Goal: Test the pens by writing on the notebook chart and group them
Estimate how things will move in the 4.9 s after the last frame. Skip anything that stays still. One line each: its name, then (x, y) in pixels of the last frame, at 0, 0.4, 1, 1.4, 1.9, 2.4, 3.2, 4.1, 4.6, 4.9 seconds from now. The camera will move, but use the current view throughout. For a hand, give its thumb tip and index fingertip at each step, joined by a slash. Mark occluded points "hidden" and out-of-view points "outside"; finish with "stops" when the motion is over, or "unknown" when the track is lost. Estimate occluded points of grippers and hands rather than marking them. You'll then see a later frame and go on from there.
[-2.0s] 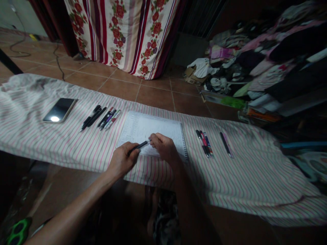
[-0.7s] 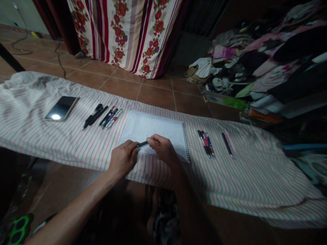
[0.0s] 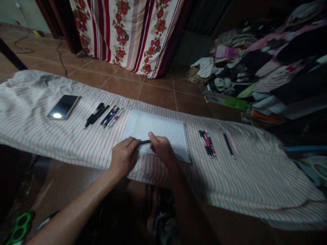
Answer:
black click pen: (141, 143) (140, 143) (140, 143) (140, 143) (141, 144) (140, 142) (140, 143) (140, 142) (141, 141) (136, 138)
right hand: (149, 133)/(150, 148) (154, 132)/(149, 133) (150, 140)/(149, 139) (150, 141)/(149, 141) (150, 137)/(155, 145) (150, 135)/(148, 137) (149, 136)/(150, 139) (148, 135)/(149, 138) (149, 134)/(150, 138) (148, 134)/(146, 129)

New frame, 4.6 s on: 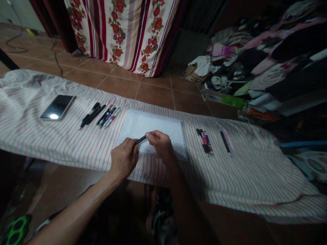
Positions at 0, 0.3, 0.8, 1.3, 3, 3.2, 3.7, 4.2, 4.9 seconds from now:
black click pen: (138, 141) (133, 138) (127, 139) (123, 137) (146, 125) (153, 127) (141, 133) stops
small silver pen tip: hidden (140, 128) (128, 121) (117, 121) (129, 121) (134, 118) (124, 128) (125, 129) (127, 132)
left hand: (137, 145)/(138, 141) (136, 140)/(136, 139) (130, 135)/(133, 135) (122, 131)/(126, 130) (132, 143)/(133, 137) (132, 157)/(136, 151) (127, 157)/(131, 149) (127, 148)/(130, 148) (127, 149)/(129, 147)
right hand: (146, 133)/(147, 137) (145, 133)/(143, 128) (135, 141)/(129, 132) (129, 145)/(123, 134) (147, 122)/(146, 126) (147, 120)/(151, 125) (128, 128)/(129, 127) unknown

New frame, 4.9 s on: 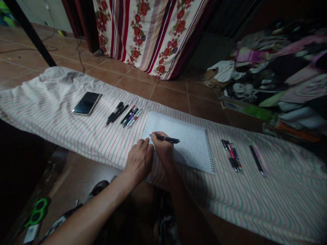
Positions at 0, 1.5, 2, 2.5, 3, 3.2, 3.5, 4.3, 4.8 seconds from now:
black click pen: (165, 138) (182, 141) (182, 142) (182, 141) (179, 141) (179, 141) (184, 141) (211, 149) (224, 159)
small silver pen tip: (150, 135) (161, 135) (161, 139) (162, 141) (160, 139) (160, 140) (162, 139) (192, 131) hidden
left hand: (151, 153)/(152, 151) (152, 154)/(153, 154) (153, 157)/(154, 156) (159, 158)/(161, 156) (159, 157)/(161, 156) (159, 157)/(161, 156) (159, 158)/(161, 155) stops
right hand: (153, 134)/(152, 136) (165, 134)/(166, 135) (166, 136)/(165, 140) (167, 138)/(166, 140) (164, 138)/(163, 140) (164, 138)/(163, 140) (169, 135)/(168, 138) (196, 138)/(195, 133) (209, 148)/(209, 142)

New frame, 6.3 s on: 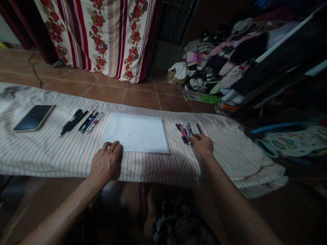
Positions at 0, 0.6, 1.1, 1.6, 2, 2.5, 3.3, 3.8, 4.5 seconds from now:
left hand: (116, 154)/(121, 149) (115, 155)/(121, 148) (117, 150)/(120, 149) (102, 142)/(104, 141) (83, 135)/(84, 134) (75, 132)/(78, 129) (76, 131)/(79, 126) (78, 131)/(80, 127) (76, 131)/(79, 131)
right hand: (192, 137)/(192, 136) (189, 138)/(189, 137) (175, 129)/(175, 125) (133, 132)/(134, 130) (126, 136)/(124, 133) (122, 134)/(121, 132) (118, 133)/(117, 132) stops

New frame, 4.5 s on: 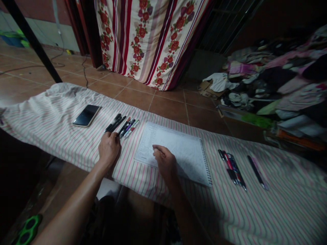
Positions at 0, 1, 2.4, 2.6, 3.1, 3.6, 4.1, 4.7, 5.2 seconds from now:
black pen with orange end: (124, 127) (122, 128) (119, 126) (117, 127) (128, 126) (160, 145) (157, 148) (154, 147) (152, 142)
left hand: (117, 137)/(118, 136) (116, 138)/(116, 137) (114, 137)/(114, 135) (112, 134)/(114, 137) (121, 135)/(120, 135) (146, 151)/(148, 149) (145, 153)/(150, 155) (143, 152)/(143, 152) (143, 147)/(145, 140)
right hand: (156, 150)/(152, 147) (152, 150)/(148, 147) (151, 150)/(147, 147) (151, 150)/(147, 147) (151, 149)/(149, 146) (159, 143)/(155, 145) (158, 143)/(154, 147) (163, 140)/(157, 143) (167, 141)/(163, 144)

